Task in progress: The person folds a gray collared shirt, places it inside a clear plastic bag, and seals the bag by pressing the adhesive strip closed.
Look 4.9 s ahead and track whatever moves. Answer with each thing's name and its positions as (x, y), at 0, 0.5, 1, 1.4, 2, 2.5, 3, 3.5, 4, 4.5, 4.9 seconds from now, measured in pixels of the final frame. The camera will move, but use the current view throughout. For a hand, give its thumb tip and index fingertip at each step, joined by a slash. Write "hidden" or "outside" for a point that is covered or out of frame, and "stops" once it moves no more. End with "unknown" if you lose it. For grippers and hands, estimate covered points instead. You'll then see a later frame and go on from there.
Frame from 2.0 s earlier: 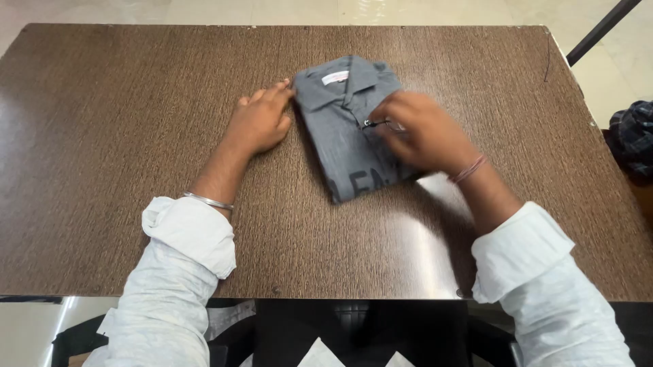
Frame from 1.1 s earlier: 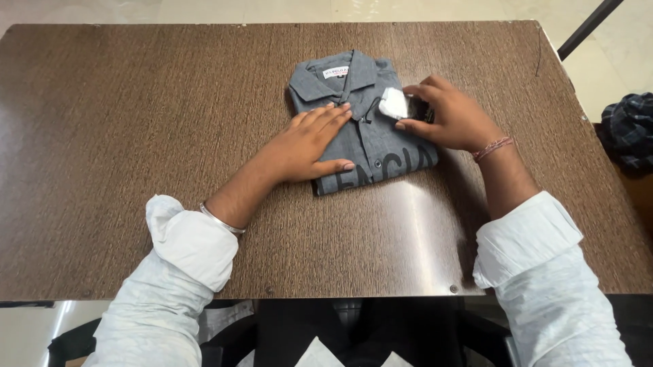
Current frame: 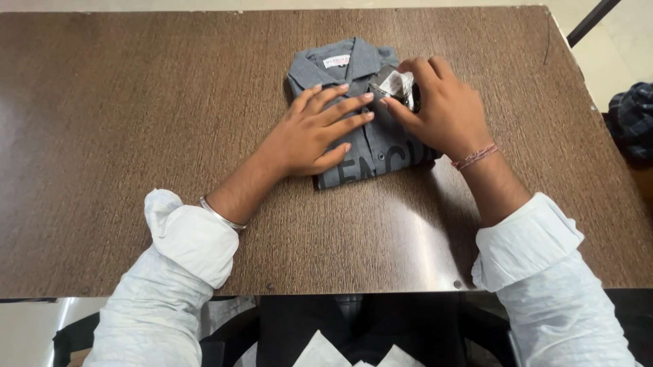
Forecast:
black hang tag in clear sleeve: (397, 88) (385, 97) (383, 102) (379, 105) (375, 111) (375, 112) (371, 110) (374, 112) (380, 124) stops
left hand: (346, 147)/(369, 113) (353, 151)/(368, 118) (349, 140)/(361, 115) (349, 132)/(359, 117) (361, 125)/(355, 118) (361, 128)/(353, 120) (356, 125)/(351, 120) (360, 123)/(351, 118) (356, 117)/(346, 115) (363, 121)/(352, 118) (357, 119)/(359, 106)
right hand: (385, 102)/(405, 68) (374, 110)/(392, 89) (379, 121)/(390, 96) (373, 125)/(381, 104) (377, 124)/(379, 109) (375, 123)/(376, 109) (375, 120)/(369, 111) (373, 121)/(370, 109) (377, 121)/(373, 109) (375, 124)/(371, 110) (374, 126)/(369, 109)

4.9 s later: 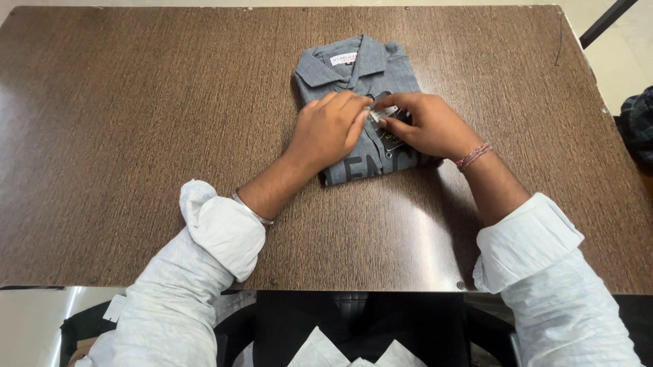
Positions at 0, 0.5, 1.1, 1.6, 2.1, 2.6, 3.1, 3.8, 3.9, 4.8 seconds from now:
left hand: (365, 114)/(367, 102) (361, 116)/(359, 107) (364, 121)/(360, 107) (394, 172)/(376, 153) (388, 163)/(373, 153) (388, 163)/(371, 154) (394, 165)/(375, 154) (320, 88)/(300, 96) (320, 95)/(298, 96) (304, 87)/(294, 97)
right hand: (382, 123)/(377, 105) (398, 121)/(388, 96) (403, 150)/(385, 113) (405, 151)/(386, 115) (395, 150)/(380, 129) (395, 154)/(379, 125) (397, 157)/(378, 123) (429, 94)/(435, 85) (425, 97)/(433, 88) (422, 112)/(422, 116)

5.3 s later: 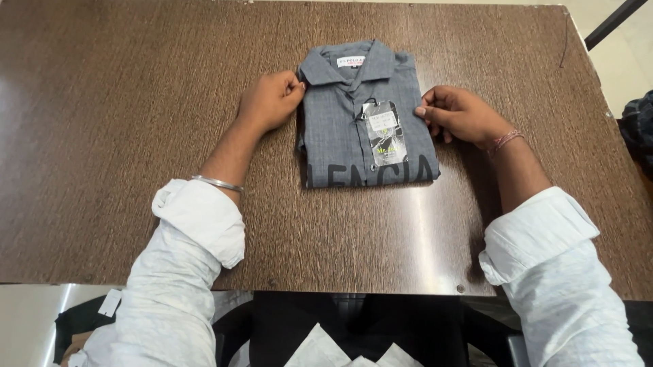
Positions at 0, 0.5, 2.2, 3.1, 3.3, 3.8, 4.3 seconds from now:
folded gray collared shirt: (366, 117) (369, 104) stops
clear plastic bag with red logo: hidden hidden hidden hidden hidden (286, 266) (355, 271)
left hand: (302, 87)/(294, 96) (296, 93)/(289, 98) (316, 230)/(310, 220) (276, 215)/(263, 209) (262, 225)/(248, 221) (263, 263)/(263, 254) (340, 276)/(337, 259)
right hand: (419, 112)/(420, 113) (415, 113)/(419, 112) (500, 155)/(508, 144) (469, 155)/(476, 135) (470, 156)/(478, 136) (475, 176)/(475, 171) (374, 293)/(373, 262)

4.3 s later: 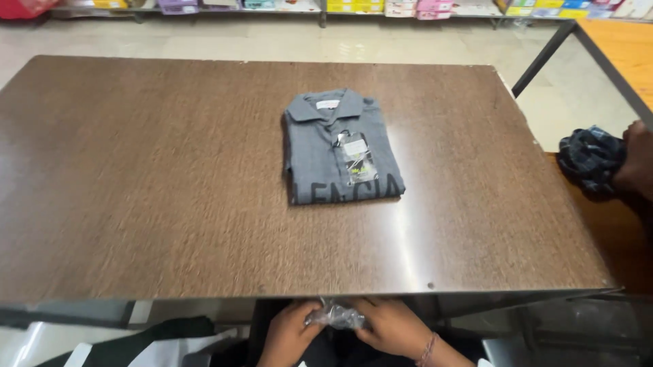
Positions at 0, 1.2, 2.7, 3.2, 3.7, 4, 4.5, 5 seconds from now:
clear plastic bag with red logo: (336, 315) (339, 310) (318, 309) (338, 309) (324, 310) (339, 313) (364, 319) (366, 321)
left hand: (323, 322)/(319, 305) (312, 316)/(319, 298) (307, 301)/(306, 292) (322, 308)/(319, 299) (315, 302)/(309, 297) (295, 300)/(287, 306) (336, 331)/(325, 331) (340, 341)/(339, 319)
right hand: (354, 335)/(351, 303) (398, 280)/(398, 268) (418, 282)/(419, 254) (440, 265)/(442, 244) (435, 271)/(440, 247) (433, 267)/(436, 245) (428, 272)/(427, 253) (400, 286)/(397, 272)

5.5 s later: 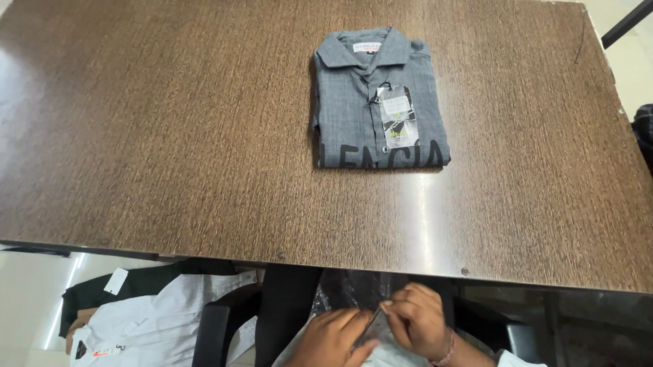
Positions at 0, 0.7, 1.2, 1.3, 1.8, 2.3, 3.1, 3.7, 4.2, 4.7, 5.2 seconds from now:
clear plastic bag with red logo: (357, 301) (341, 305) (301, 318) (293, 312) (302, 303) (312, 304) (324, 307) (314, 310) (333, 332) (355, 336) (391, 290)
left hand: (380, 356)/(365, 318) (331, 331)/(336, 330) (260, 331)/(240, 325) (226, 319)/(209, 309) (157, 288)/(160, 278) (164, 274)/(171, 264) (183, 279)/(188, 273) (167, 291)/(169, 282) (198, 327)/(196, 312) (289, 353)/(273, 290) (252, 293)/(258, 289)
right hand: (384, 306)/(392, 306) (376, 353)/(403, 300) (376, 333)/(373, 284) (380, 317)/(378, 291) (420, 297)/(421, 268) (429, 283)/(430, 275) (444, 272)/(449, 280) (427, 310)/(455, 304) (423, 351)/(444, 314) (448, 327)/(459, 325) (502, 278)/(513, 272)

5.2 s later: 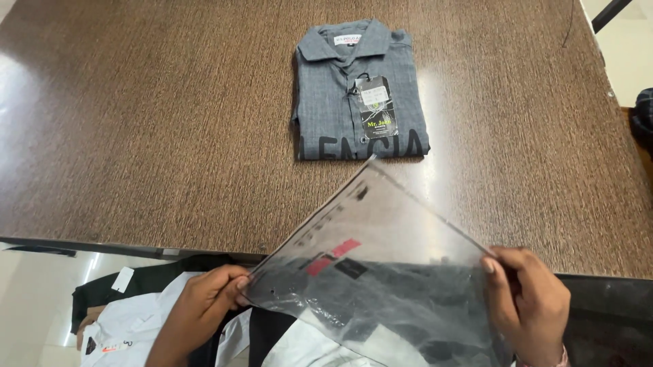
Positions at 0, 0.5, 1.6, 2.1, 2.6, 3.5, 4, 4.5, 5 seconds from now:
folded gray collared shirt: (360, 93) (360, 93) (360, 93) (360, 93) (360, 93) (360, 93) (351, 67) (439, 99) (443, 100)
clear plastic bag with red logo: (377, 275) (430, 263) (310, 229) (222, 337) (214, 103) (225, 7) (206, 4) (201, 27) (220, 58)
left hand: (244, 282)/(250, 279) (286, 289)/(292, 280) (197, 329)/(176, 327) unknown
right hand: (488, 258)/(498, 252) (349, 347)/(347, 316) (397, 322)/(379, 301) (425, 333)/(426, 333) (435, 117)/(417, 116) (407, 45)/(421, 46) (386, 65)/(414, 69) (487, 69)/(499, 70) (490, 62)/(506, 67)

